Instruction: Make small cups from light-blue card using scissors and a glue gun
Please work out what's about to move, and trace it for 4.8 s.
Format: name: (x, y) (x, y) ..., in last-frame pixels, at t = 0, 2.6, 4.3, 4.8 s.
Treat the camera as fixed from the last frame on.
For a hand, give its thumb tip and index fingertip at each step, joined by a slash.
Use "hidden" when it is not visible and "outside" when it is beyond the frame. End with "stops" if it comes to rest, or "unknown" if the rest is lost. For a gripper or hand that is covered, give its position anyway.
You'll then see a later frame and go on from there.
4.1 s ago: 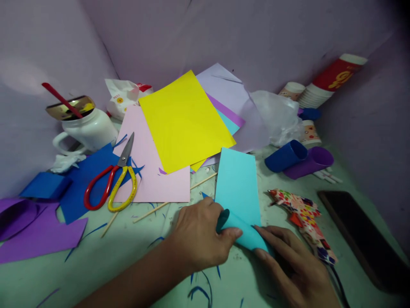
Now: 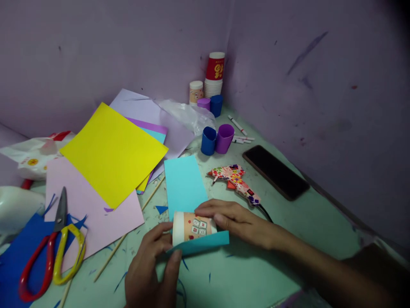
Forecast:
patterned paper cup: (194, 228) (206, 227) hidden hidden
right hand: (216, 218)/(193, 216) (206, 243)/(202, 220) unknown

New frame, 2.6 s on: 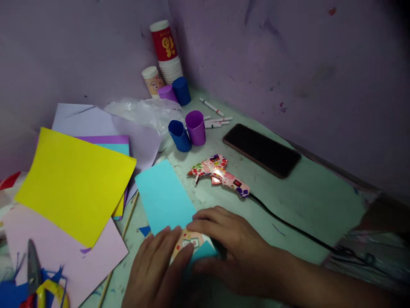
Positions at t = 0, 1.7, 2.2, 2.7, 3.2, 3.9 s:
light-blue card strip: (169, 208) hidden hidden (192, 208) (182, 205) (169, 249)
patterned paper cup: (191, 246) hidden hidden (171, 249) (179, 279) (199, 229)

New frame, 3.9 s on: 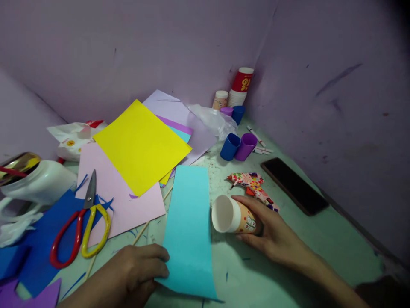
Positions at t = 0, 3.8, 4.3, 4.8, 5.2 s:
light-blue card strip: (190, 228) (191, 186) (195, 197) (201, 214) (202, 214)
patterned paper cup: (236, 216) (222, 86) (223, 94) stops
right hand: (238, 234)/(232, 200) (214, 84)/(215, 76) (256, 254)/(253, 224) (236, 265)/(226, 247) (233, 262)/(225, 240)

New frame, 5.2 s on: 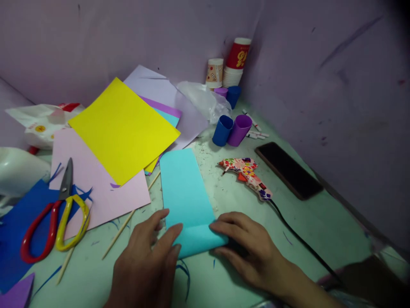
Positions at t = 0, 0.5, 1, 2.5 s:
light-blue card strip: (188, 202) (188, 198) (188, 193) (186, 188)
left hand: (171, 243)/(177, 226) (184, 244)/(188, 227) (186, 226)/(187, 217) (187, 196)/(178, 213)
right hand: (220, 250)/(211, 228) (217, 243)/(209, 223) (218, 224)/(211, 221) (212, 220)/(207, 208)

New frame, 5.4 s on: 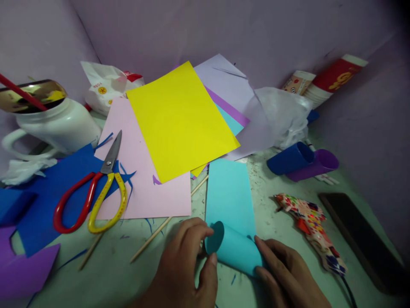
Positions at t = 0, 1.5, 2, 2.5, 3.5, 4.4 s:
light-blue card strip: (231, 216) (230, 207) (233, 216) (231, 212) (233, 207) (240, 201)
left hand: (204, 253)/(213, 233) (237, 275)/(247, 245) (206, 249)/(206, 211) (211, 246)/(211, 210) (241, 283)/(262, 267) (233, 269)/(254, 250)

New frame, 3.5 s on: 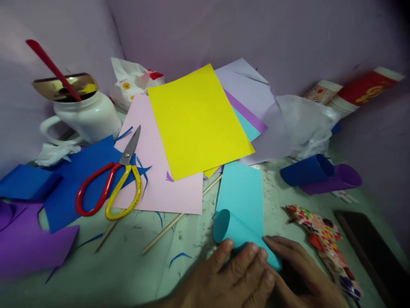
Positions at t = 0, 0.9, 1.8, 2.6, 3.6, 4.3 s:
light-blue card strip: (242, 212) (251, 206) hidden hidden (244, 209) (242, 208)
left hand: (248, 289)/(270, 276) (239, 273)/(263, 257) unknown
right hand: (269, 265)/(265, 245) (279, 263)/(267, 237) (332, 272)/(332, 240) (311, 265)/(298, 221) (273, 245)/(263, 245) (275, 249)/(265, 248)

